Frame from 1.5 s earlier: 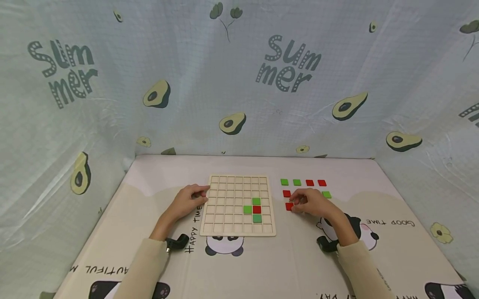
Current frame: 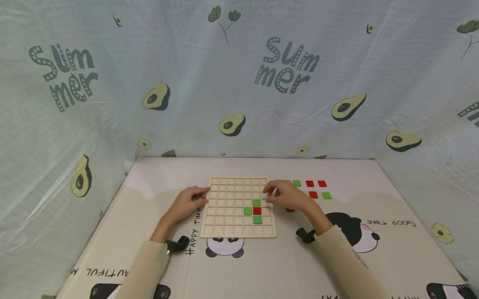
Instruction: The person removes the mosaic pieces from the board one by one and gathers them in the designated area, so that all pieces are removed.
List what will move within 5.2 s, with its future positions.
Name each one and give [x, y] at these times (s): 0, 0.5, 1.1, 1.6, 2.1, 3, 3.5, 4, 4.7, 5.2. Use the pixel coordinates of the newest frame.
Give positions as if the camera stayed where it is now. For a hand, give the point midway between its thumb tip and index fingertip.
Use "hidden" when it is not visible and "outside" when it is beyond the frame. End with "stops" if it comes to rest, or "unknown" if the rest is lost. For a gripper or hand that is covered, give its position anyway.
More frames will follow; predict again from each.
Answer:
light green square tile: [257, 203] [257, 203] [256, 202] [256, 202] [257, 202] [283, 202] [302, 203] stops
right hand: [262, 198] [254, 200] [252, 203] [252, 202] [253, 199] [280, 199] [300, 200] [303, 202] [300, 206] [300, 207]

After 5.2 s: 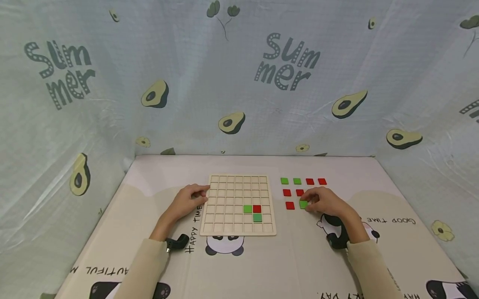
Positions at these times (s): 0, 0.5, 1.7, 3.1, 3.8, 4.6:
right hand: [300, 205] [300, 206] [300, 206] [298, 204] [282, 199] [246, 206]

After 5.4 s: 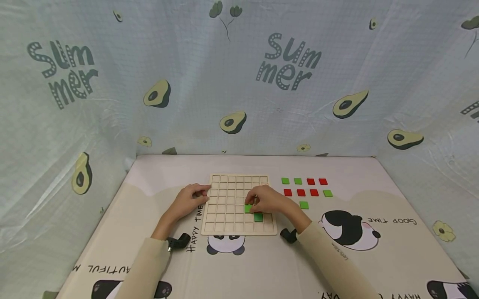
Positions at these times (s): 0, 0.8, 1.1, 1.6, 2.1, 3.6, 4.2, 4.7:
light green square tile: [249, 208] [249, 208] [249, 207] [250, 206] [268, 202] [320, 202] stops
right hand: [245, 209] [245, 208] [246, 206] [247, 203] [265, 199] [317, 197] [314, 203] [313, 204]

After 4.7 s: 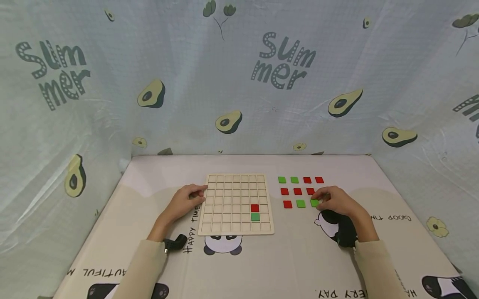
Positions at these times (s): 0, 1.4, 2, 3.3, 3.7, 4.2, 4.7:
right hand: [310, 204] [311, 204] [311, 204] [278, 198] [259, 203] [252, 207] [252, 208]

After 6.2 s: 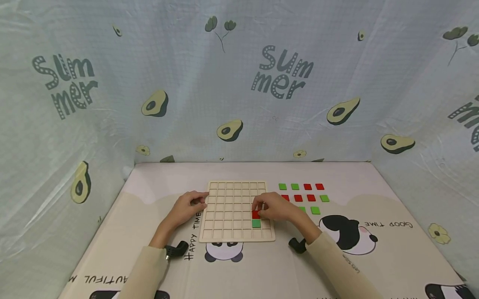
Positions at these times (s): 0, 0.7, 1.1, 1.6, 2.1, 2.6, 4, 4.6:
red square tile: [256, 214] [256, 215] [259, 212] [274, 206] [294, 204] [314, 203] [329, 207] [329, 207]
right hand: [253, 213] [253, 212] [256, 210] [271, 204] [292, 202] [312, 199] [325, 207] [325, 208]

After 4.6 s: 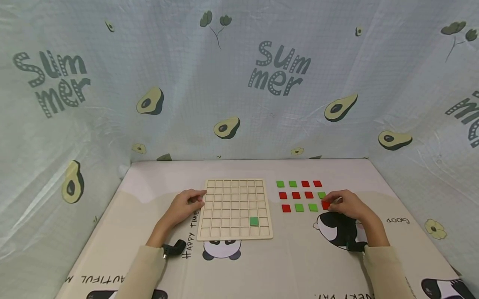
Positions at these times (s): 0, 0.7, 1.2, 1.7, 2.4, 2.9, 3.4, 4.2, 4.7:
right hand: [322, 205] [323, 206] [323, 206] [323, 206] [321, 204] [321, 203] [314, 198] [283, 208] [262, 215]

